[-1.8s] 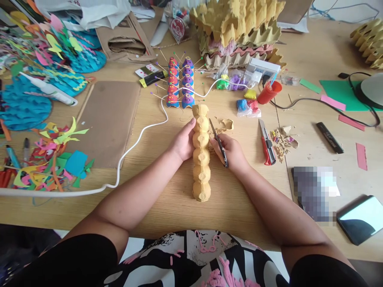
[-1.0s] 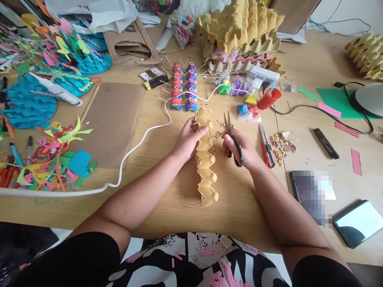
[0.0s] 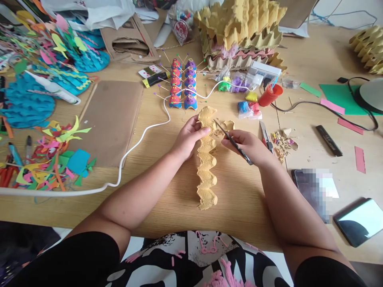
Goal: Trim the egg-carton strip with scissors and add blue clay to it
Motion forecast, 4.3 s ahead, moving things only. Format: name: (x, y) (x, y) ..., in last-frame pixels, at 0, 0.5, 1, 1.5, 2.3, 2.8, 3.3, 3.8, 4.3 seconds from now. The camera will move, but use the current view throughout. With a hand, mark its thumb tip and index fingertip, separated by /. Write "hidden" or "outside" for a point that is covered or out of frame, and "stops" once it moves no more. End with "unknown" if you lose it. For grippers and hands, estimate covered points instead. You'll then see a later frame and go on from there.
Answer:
yellow egg-carton strip: (206, 159) (196, 153) (194, 152) (193, 152) (193, 153) (200, 151) (199, 158) (201, 159) (202, 161)
black-handled scissors: (232, 142) (228, 142) (227, 139) (224, 142) (227, 140) (226, 142) (226, 142) (222, 145) (222, 146)
left hand: (211, 128)/(207, 116) (202, 123)/(205, 119) (196, 118)/(204, 118) (196, 119)/(203, 119) (196, 118)/(205, 115) (200, 121)/(203, 109) (205, 121)/(204, 110) (206, 123)/(200, 113) (208, 124)/(201, 114)
right hand: (220, 143)/(228, 146) (219, 142)/(226, 146) (220, 140)/(225, 139) (219, 143)/(225, 141) (219, 140)/(226, 141) (211, 139)/(225, 147) (210, 140)/(225, 150) (209, 141)/(223, 151) (208, 143)/(221, 152)

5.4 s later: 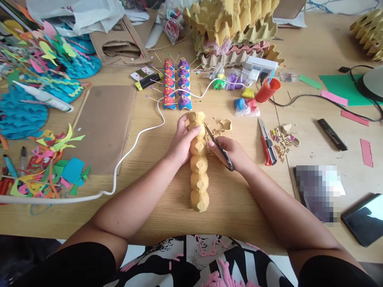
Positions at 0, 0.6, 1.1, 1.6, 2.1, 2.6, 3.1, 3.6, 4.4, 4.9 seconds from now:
left hand: (202, 124)/(193, 114) (204, 126)/(194, 115) (204, 127)/(194, 114) (202, 128)/(193, 114) (205, 128)/(195, 114) (207, 130)/(198, 115) (206, 130)/(198, 116) (208, 130)/(198, 118) (197, 124)/(195, 112) (199, 126)/(198, 114)

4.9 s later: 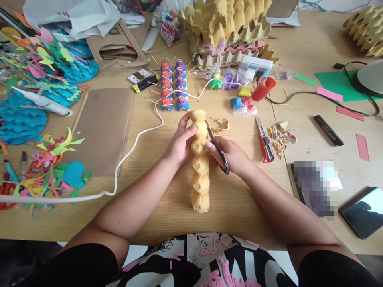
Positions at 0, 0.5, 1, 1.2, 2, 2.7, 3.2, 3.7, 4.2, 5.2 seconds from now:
yellow egg-carton strip: (200, 161) (196, 163) (190, 164) (187, 164) (196, 166) (196, 164) (190, 161) (200, 144) (193, 132) (172, 123)
black-handled scissors: (217, 147) (217, 145) (216, 140) (218, 140) (219, 138) (219, 136) (219, 136) (229, 133) (234, 130) (220, 138)
left hand: (196, 126)/(195, 114) (193, 123)/(200, 115) (188, 124)/(201, 118) (191, 125)/(203, 117) (196, 129)/(207, 118) (194, 126)/(204, 118) (191, 123)/(200, 115) (194, 122)/(205, 116) (189, 123)/(201, 117) (186, 113)/(188, 121)
right hand: (201, 144)/(214, 152) (203, 144)/(215, 149) (206, 142)/(213, 138) (208, 141)/(215, 134) (213, 137)/(216, 131) (212, 133)/(216, 133) (210, 133)/(217, 138) (215, 127)/(221, 136) (220, 122)/(227, 134) (206, 141)/(215, 143)

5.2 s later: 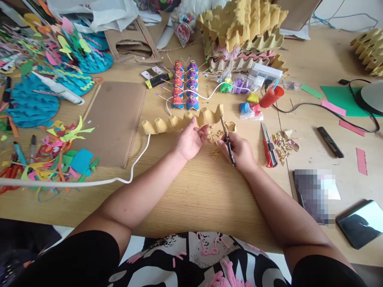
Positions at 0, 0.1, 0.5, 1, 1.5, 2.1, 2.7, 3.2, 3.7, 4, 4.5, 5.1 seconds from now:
yellow egg-carton strip: (183, 121) (181, 120) (176, 118) (178, 117) (176, 115) (185, 116) (187, 117) (189, 119) (191, 124) (191, 124) (186, 128) (182, 121)
black-handled scissors: (227, 140) (228, 141) (226, 143) (224, 143) (222, 146) (227, 149) (227, 147) (228, 148) (227, 146) (227, 146) (227, 146) (223, 145)
left hand: (197, 113)/(198, 121) (198, 114)/(197, 120) (200, 115)/(195, 120) (202, 115)/(196, 120) (202, 115)/(196, 119) (208, 119)/(202, 122) (210, 121)/(204, 125) (212, 124)/(203, 133) (214, 127)/(206, 129) (214, 127)/(207, 130) (209, 120)/(206, 130) (203, 114)/(201, 125)

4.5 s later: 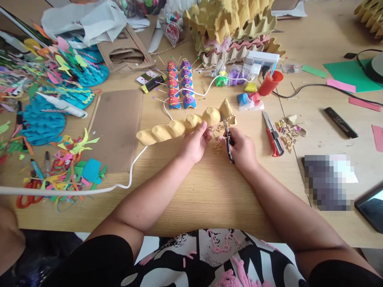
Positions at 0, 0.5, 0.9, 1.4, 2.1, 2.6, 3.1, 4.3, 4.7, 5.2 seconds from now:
yellow egg-carton strip: (185, 126) (180, 120) (178, 122) (176, 125) (177, 129) (177, 129) (175, 125) (168, 127) (167, 124) (168, 114)
left hand: (206, 116)/(205, 126) (200, 110)/(200, 122) (205, 114)/(202, 121) (212, 119)/(207, 120) (214, 125)/(209, 131) (215, 126)/(210, 126) (209, 116)/(210, 119) (215, 125)/(209, 124) (215, 122)/(208, 123) (207, 114)/(205, 117)

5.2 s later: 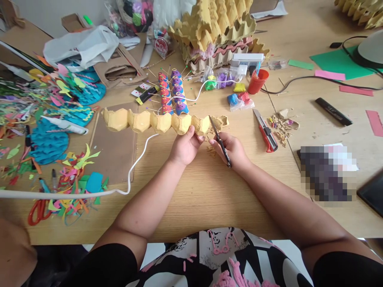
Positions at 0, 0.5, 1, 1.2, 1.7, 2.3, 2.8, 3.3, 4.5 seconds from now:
yellow egg-carton strip: (159, 123) (153, 122) (175, 109) (177, 119) (205, 84) (177, 108) (166, 104) (171, 114) (173, 113)
black-handled scissors: (220, 141) (230, 133) (232, 129) (235, 129) (243, 127) (232, 129) (229, 129) (224, 140) (222, 141)
left hand: (196, 118)/(195, 121) (199, 122)/(193, 127) (210, 131)/(210, 137) (216, 136)/(217, 129) (210, 136)/(198, 122) (207, 135)/(202, 120) (190, 123)/(187, 115) (181, 122)/(190, 117) (186, 127)/(194, 120)
right hand: (205, 142)/(217, 147) (215, 131)/(221, 136) (217, 130)/(223, 127) (222, 128)/(227, 125) (235, 119)/(241, 120) (221, 130)/(224, 125) (214, 135)/(221, 131) (210, 146)/(215, 138) (214, 142)/(212, 142)

